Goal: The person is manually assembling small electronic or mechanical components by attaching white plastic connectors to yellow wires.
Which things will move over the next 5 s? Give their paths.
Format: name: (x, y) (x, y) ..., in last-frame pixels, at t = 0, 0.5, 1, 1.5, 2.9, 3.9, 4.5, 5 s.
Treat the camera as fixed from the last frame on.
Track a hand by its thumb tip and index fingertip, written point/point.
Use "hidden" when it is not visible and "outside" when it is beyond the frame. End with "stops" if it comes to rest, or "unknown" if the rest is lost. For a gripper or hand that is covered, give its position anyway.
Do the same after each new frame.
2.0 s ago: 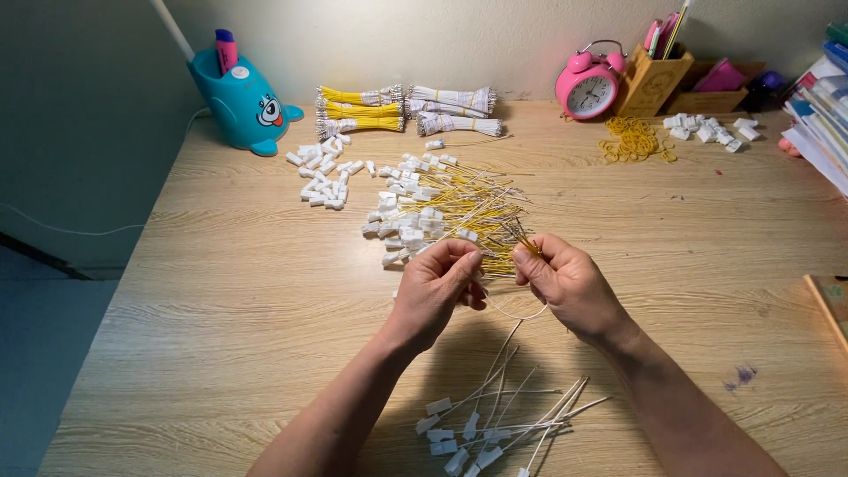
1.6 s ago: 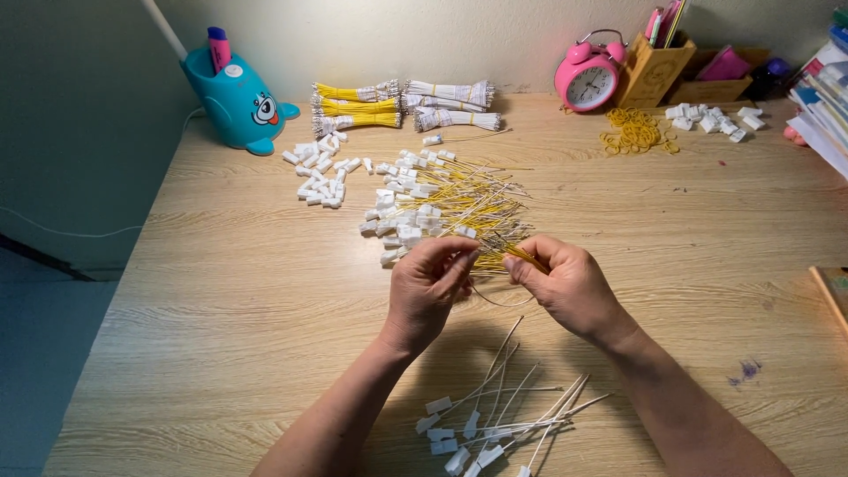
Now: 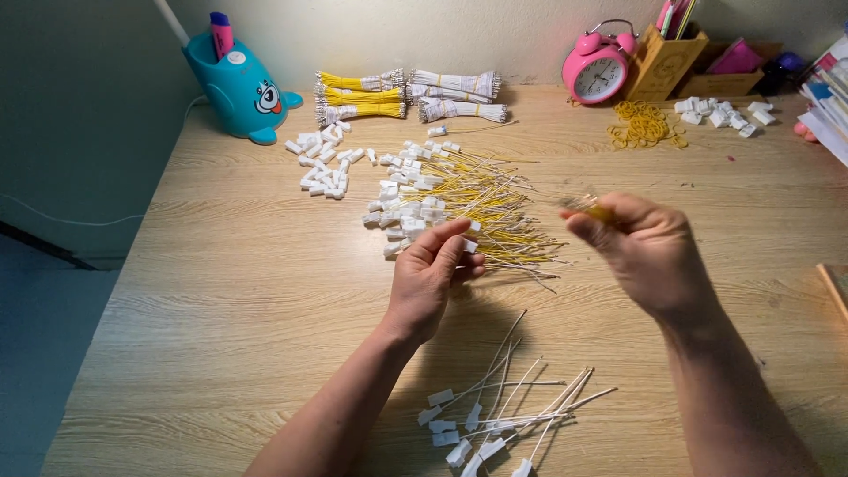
bunch of yellow wires: (599, 213) (529, 251) (528, 251) (523, 252) (659, 240) (623, 246) (607, 197) (524, 231)
white connector with white wire: (441, 396) (441, 396) (441, 396) (441, 396) (441, 396) (409, 328) (452, 214) (479, 237)
left hand: (460, 241)/(468, 223) (461, 241)/(467, 227) (460, 239)/(464, 231) (471, 244)/(472, 237) (437, 421)/(439, 384) (403, 338)/(411, 325) (444, 217)/(454, 208) (486, 236)/(488, 223)
right hand: (572, 227)/(565, 213) (514, 268)/(517, 273) (509, 263)/(517, 268) (504, 260)/(505, 259) (635, 230)/(631, 234) (618, 226)/(608, 228) (575, 195)/(573, 194) (511, 236)/(510, 249)

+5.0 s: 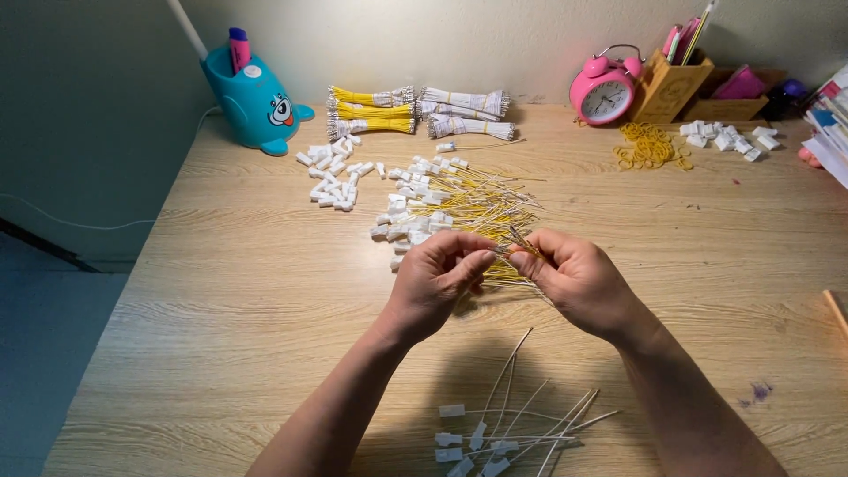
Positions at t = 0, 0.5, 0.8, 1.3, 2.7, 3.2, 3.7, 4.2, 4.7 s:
bunch of yellow wires: (530, 249) (541, 247) (542, 245) (545, 248) (537, 254) (536, 259) (572, 229) (682, 248) (568, 280)
white connector with white wire: (485, 254) (481, 251) (481, 246) (479, 249) (489, 257) (493, 260) (487, 243) (449, 273) (449, 273)
white connector with white wire: (452, 411) (452, 411) (452, 411) (452, 411) (452, 411) (452, 411) (452, 411) (452, 411) (452, 376)
left hand: (492, 253)/(494, 241) (484, 251)/(486, 246) (476, 246)/(478, 235) (471, 245)/(478, 234) (478, 254)/(481, 236) (482, 256)/(484, 242) (485, 245)/(482, 226) (455, 390)/(460, 360) (449, 392)/(455, 372)
right hand: (517, 254)/(516, 267) (513, 253)/(513, 260) (522, 248)/(518, 255) (526, 252)/(525, 260) (520, 256)/(519, 256) (514, 258)/(511, 257) (543, 226)/(542, 246) (671, 236)/(669, 245) (542, 277)/(544, 280)

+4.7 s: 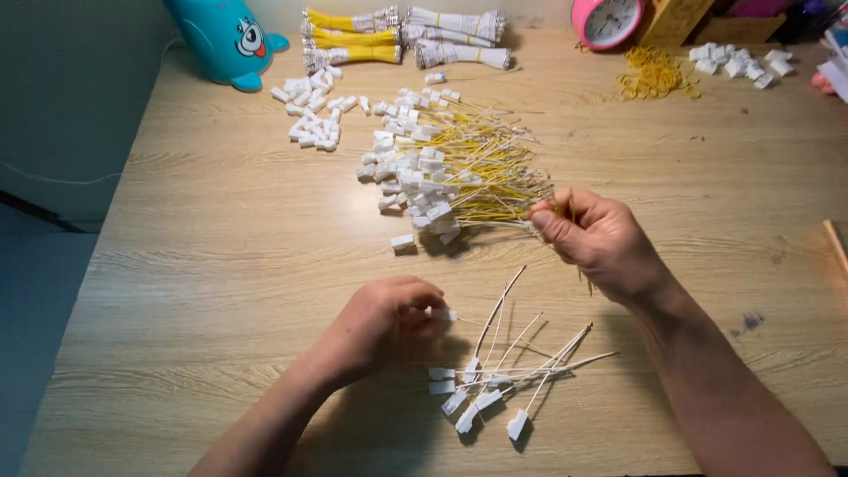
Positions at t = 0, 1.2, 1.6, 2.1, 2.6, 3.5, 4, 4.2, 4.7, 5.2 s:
bunch of yellow wires: (564, 215) (542, 187) (548, 181) (537, 186) (530, 188) (569, 166) (636, 177) (623, 186) (614, 186) (615, 186)
white connector with white wire: (444, 315) (477, 192) (472, 189) (474, 192) (474, 193) (465, 174) (439, 211) stops
small pile of white-wired connectors: (488, 383) (488, 383) (488, 383) (488, 383) (488, 383) (488, 383) (488, 383) (488, 383) (513, 378) (497, 304)
left hand: (442, 330)/(447, 311) (475, 187)/(480, 179) (460, 183)/(468, 166) (460, 185)/(466, 168) (462, 183)/(466, 171) (463, 155)/(466, 142) (489, 307)/(489, 285) (450, 390)/(452, 356) (530, 427)/(525, 345) (465, 294)/(465, 257)
right hand: (537, 212)/(539, 215) (507, 190)/(510, 194) (521, 193)/(525, 193) (514, 194)/(516, 189) (506, 192)/(505, 184) (545, 163)/(533, 178) (609, 157)/(620, 172) (594, 169)/(599, 185) (588, 177)/(591, 194) (592, 174)/(589, 194)

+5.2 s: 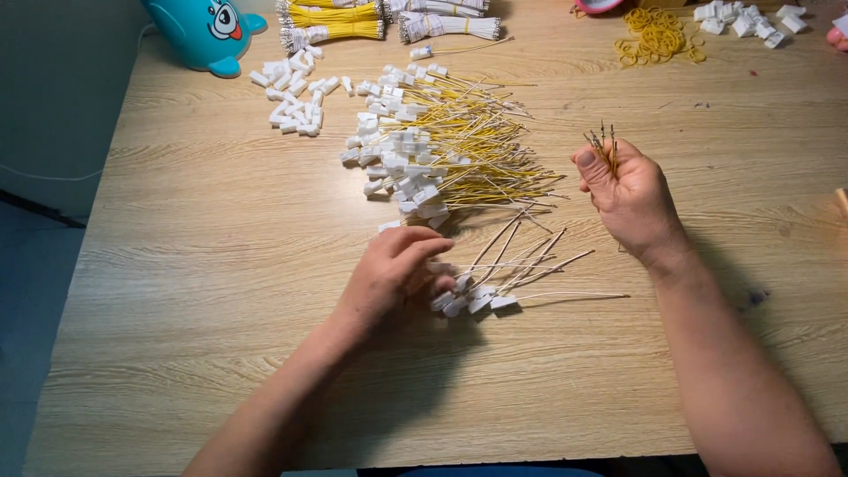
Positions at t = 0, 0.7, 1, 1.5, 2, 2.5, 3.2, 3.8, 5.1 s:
bunch of yellow wires: (610, 160) (592, 168) (589, 171) (549, 158) (539, 132) (553, 136) (539, 149) stops
white connector with white wire: (437, 269) (444, 275) (446, 250) (480, 170) (462, 155) (463, 150) (465, 158) stops
left hand: (453, 280)/(452, 242) (448, 281)/(440, 272) (452, 257)/(461, 241) (493, 164)/(497, 153) (468, 152)/(472, 152) (457, 143)/(459, 132) (459, 135)/(469, 146) (456, 135)/(470, 156) (452, 134)/(470, 156)
right hand: (584, 149)/(582, 170) (563, 162)/(568, 176) (552, 173)/(560, 176) (510, 168)/(518, 171) (510, 135)/(506, 149) (526, 141)/(525, 152) (510, 159)/(514, 154) (506, 161)/(508, 155) (512, 168)/(510, 159)

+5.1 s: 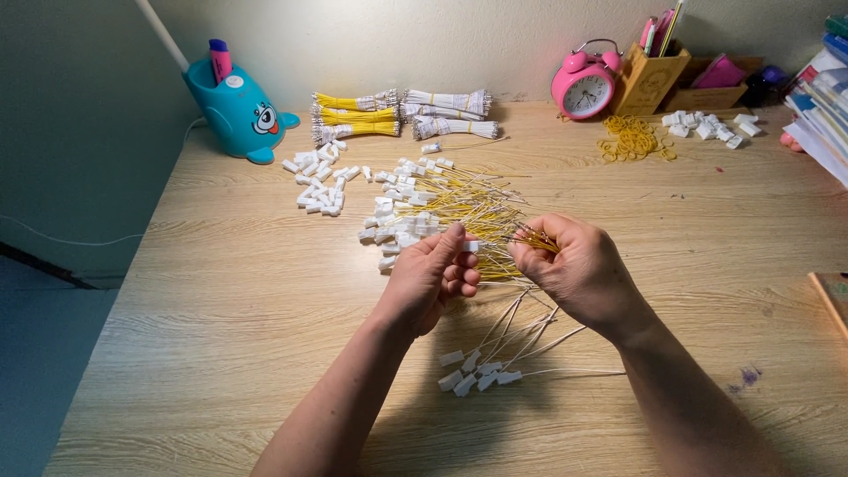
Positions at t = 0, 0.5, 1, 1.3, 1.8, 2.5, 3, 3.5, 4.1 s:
bunch of yellow wires: (539, 241) (533, 244) (526, 250) (524, 251) (621, 220) (585, 284) (524, 236) (523, 235) (538, 224)
white connector with white wire: (470, 246) (472, 246) (479, 253) (482, 251) (440, 196) hidden hidden hidden hidden
white connector with white wire: (450, 358) (450, 358) (450, 358) (450, 358) (450, 358) (454, 351) (480, 238) stops
left hand: (461, 223)/(476, 241) (462, 224)/(475, 240) (472, 230)/(483, 245) (476, 229)/(486, 245) (438, 183)/(441, 196) (447, 358)/(446, 353) (482, 239)/(482, 217) (484, 236)/(485, 231) (469, 229)/(473, 216)
right hand: (514, 254)/(511, 246) (509, 255)/(508, 251) (500, 261)/(502, 255) (499, 258)/(501, 248) (593, 214)/(582, 227) (561, 266)/(562, 281) (503, 232)/(502, 251) (501, 243)/(502, 237) (525, 223)/(520, 236)

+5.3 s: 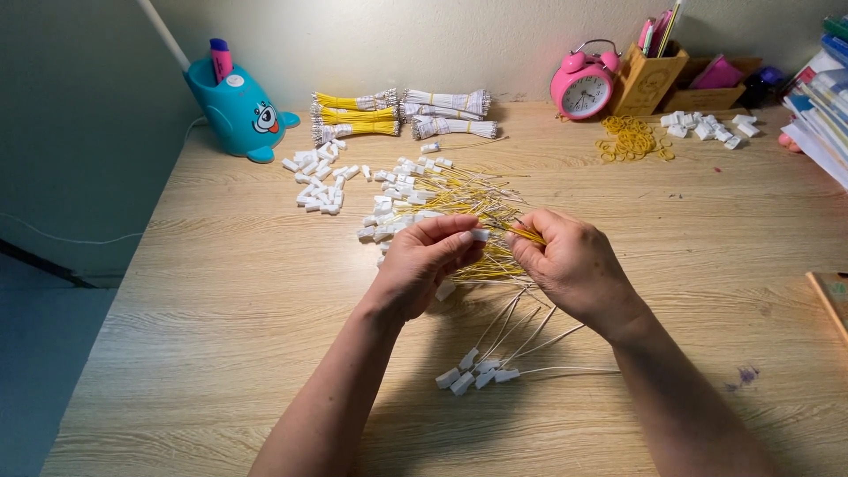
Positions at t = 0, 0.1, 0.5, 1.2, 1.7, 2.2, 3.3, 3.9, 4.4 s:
bunch of yellow wires: (529, 235) (528, 234) (522, 237) (642, 189) (646, 182) (599, 188) (555, 227) (548, 228) (545, 229)
white connector with white wire: (480, 235) (479, 235) (485, 241) (425, 226) hidden hidden hidden hidden hidden
white connector with white wire: (469, 359) (469, 359) (469, 359) (469, 359) (472, 356) (472, 356) (473, 228) (478, 229) (483, 234)
left hand: (472, 237)/(475, 219) (472, 237)/(473, 220) (478, 242)/(478, 225) (436, 226)/(440, 212) (482, 360)/(464, 354) (465, 356)/(458, 350) (468, 214)/(473, 212) (465, 214)/(476, 216) (471, 219)/(481, 219)
right hand: (513, 239)/(515, 240) (511, 236)/(515, 237) (505, 237)/(507, 243) (621, 169)/(602, 175) (629, 168)/(621, 187) (581, 185)/(565, 191) (525, 233)/(529, 244) (522, 232)/(525, 234) (522, 236)/(523, 236)

